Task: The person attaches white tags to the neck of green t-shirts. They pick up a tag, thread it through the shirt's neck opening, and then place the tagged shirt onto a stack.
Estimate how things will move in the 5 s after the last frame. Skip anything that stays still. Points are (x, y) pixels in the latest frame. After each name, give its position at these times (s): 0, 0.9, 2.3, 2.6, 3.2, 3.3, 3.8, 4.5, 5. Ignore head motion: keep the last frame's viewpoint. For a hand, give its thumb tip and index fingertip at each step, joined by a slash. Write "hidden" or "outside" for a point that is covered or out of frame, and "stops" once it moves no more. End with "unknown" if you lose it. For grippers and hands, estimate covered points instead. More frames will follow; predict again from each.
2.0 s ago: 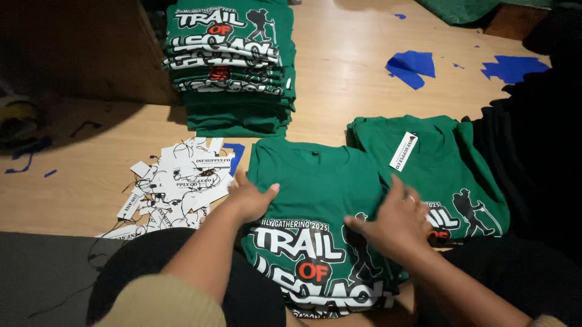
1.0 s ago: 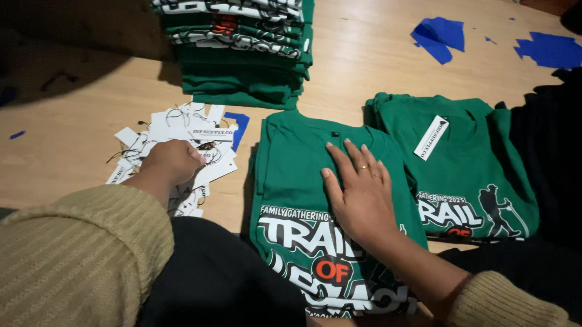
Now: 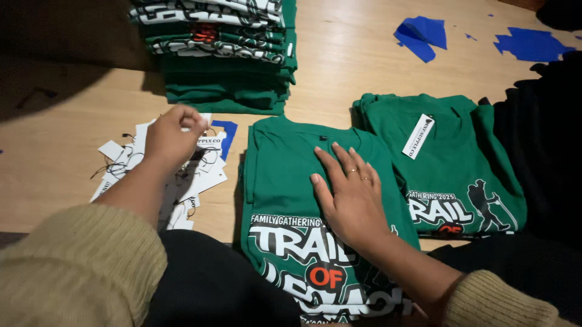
white hang tag with black string: (184, 182) (228, 172) (236, 167) (235, 169) (234, 169) (234, 169) (235, 168) (240, 169) (240, 169)
left hand: (203, 124)/(200, 124) (312, 142)/(317, 136) (313, 140)/(315, 129) (311, 137)/(312, 125) (310, 137)/(312, 126) (310, 137)/(312, 126) (313, 138)/(314, 126) stops
right hand: (315, 179)/(317, 151) (339, 151)/(338, 138) (323, 140)/(328, 136) (325, 140)/(328, 137) (324, 142)/(328, 137) (324, 143)/(327, 138) (324, 143)/(327, 137) (336, 145)/(334, 136) (331, 144)/(329, 137)

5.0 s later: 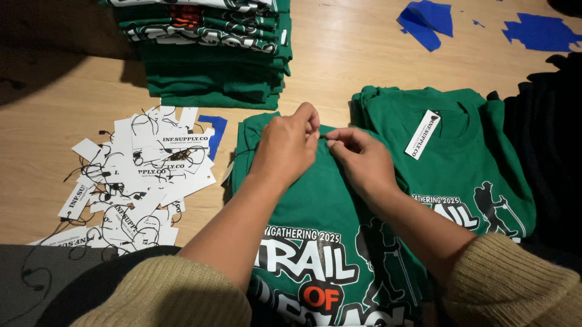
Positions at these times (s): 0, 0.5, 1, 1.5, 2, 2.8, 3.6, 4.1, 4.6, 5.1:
white hang tag with black string: (228, 173) (228, 172) (228, 173) (229, 173) (230, 172) (304, 163) (316, 165) (318, 163) (313, 162) (318, 163)
left hand: (314, 139)/(313, 129) (311, 139)/(312, 127) (314, 138)/(312, 141) (315, 140)/(313, 140) (315, 140)/(314, 139) (298, 130)/(295, 133) (310, 144)/(312, 135) (313, 146)/(312, 138) stops
right hand: (329, 145)/(328, 136) (323, 145)/(325, 135) (321, 145)/(325, 135) (322, 143)/(326, 134) (335, 136)/(334, 135) (368, 147)/(367, 144) (335, 167)/(327, 158) (331, 179)/(340, 165) (329, 181)/(339, 178) (334, 187)/(344, 176)

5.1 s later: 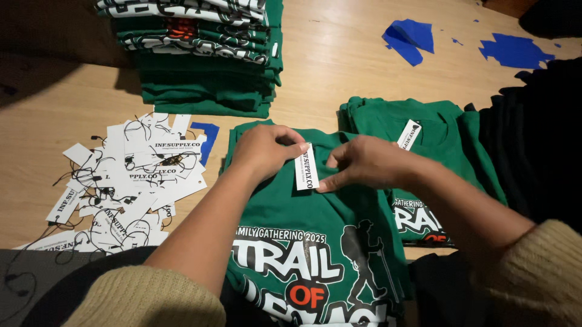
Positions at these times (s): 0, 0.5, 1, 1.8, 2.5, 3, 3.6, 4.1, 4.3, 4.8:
green printed t-shirt: (312, 227) (312, 227) (312, 227) (312, 227) (311, 226) (319, 232) (317, 226) (322, 243) (322, 244) (320, 248)
left hand: (303, 152)/(302, 144) (304, 158)/(302, 148) (307, 157)/(307, 148) (292, 140)/(298, 135) (253, 153)/(238, 163) (248, 147)/(238, 142) (249, 168)/(225, 171) (263, 195)/(227, 227) (265, 203)/(226, 229) (262, 197)/(223, 211)
right hand: (320, 190)/(330, 180) (317, 184)/(315, 158) (337, 175)/(326, 160) (338, 151)/(326, 140) (370, 197)/(377, 205) (378, 186)/(379, 175) (372, 199)/(379, 202) (366, 255)/(408, 281) (368, 278)/(416, 285) (379, 273)/(415, 277)

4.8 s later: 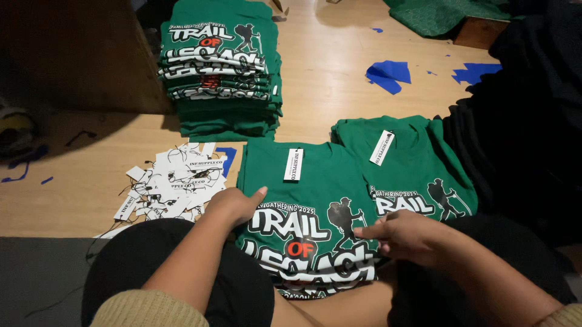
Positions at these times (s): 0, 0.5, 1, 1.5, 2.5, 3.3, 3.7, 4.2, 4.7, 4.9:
green printed t-shirt: (305, 209) (307, 211) (304, 209) (308, 210) (321, 205) (325, 202) (332, 197) (421, 151) (412, 167) (413, 166)
white hang tag with black string: (294, 164) (294, 164) (294, 164) (294, 164) (310, 161) (311, 161) (311, 158) (399, 113) (397, 137) (397, 134)
left hand: (266, 187)/(239, 204) (272, 203)/(241, 201) (254, 208)/(232, 202) (267, 180)/(245, 189) (278, 176)/(258, 177) (278, 166)/(265, 148) (282, 169)/(288, 150) (373, 134)/(376, 107) (374, 169)/(368, 144) (375, 170)/(367, 145)
right hand: (354, 232)/(381, 232) (390, 248)/(377, 245) (361, 235)/(362, 231) (344, 194)/(339, 211) (357, 197)/(361, 161) (358, 189)/(359, 161) (370, 182)/(364, 148) (455, 134)/(454, 105) (454, 165)/(448, 149) (447, 169)/(448, 154)

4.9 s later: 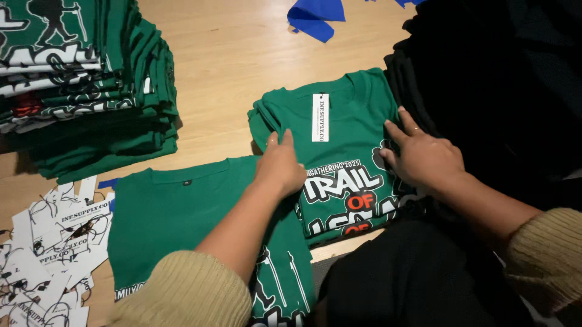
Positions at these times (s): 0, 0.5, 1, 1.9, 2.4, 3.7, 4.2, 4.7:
white hang tag with black string: hidden hidden hidden hidden (9, 297) (90, 268) (82, 269) (83, 270)
left hand: (300, 168)/(286, 134) (189, 209)/(172, 186) (90, 266)/(88, 263) (84, 222)/(85, 218) (97, 187)/(110, 178) (168, 177)/(173, 174) (162, 182)/(163, 171) (164, 182)/(160, 173)
right hand: (386, 151)/(387, 125) (205, 212)/(205, 181) (188, 248)/(189, 200) (182, 248)/(186, 200) (181, 246)/(185, 198) (185, 184)/(190, 174) (187, 176)/(201, 171) (187, 181)/(200, 174)

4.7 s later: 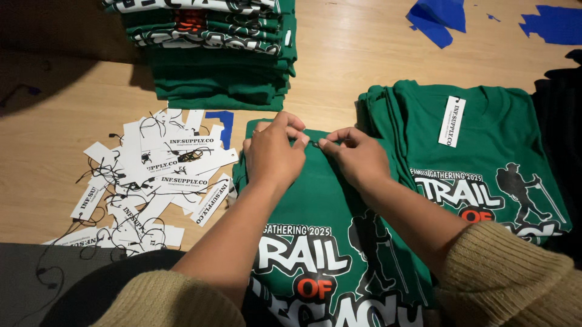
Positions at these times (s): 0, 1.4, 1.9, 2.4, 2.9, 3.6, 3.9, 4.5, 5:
white hang tag with black string: (211, 200) (210, 200) (211, 199) (211, 198) (213, 198) (212, 200) (220, 187) (291, 149) (312, 180)
left hand: (303, 142)/(302, 132) (302, 142)/(300, 134) (304, 143)/(304, 134) (310, 145)/(309, 128) (311, 143)/(313, 127) (312, 141)/(319, 140) (310, 143)/(312, 142) (291, 139)/(287, 144) (308, 152)/(310, 148)
right hand: (321, 148)/(328, 145) (318, 146)/(321, 141) (316, 149)/(318, 142) (320, 149)/(323, 139) (323, 148)/(324, 139) (329, 143)/(330, 144) (356, 136)/(353, 132) (378, 141)/(379, 136) (356, 183)/(357, 181)

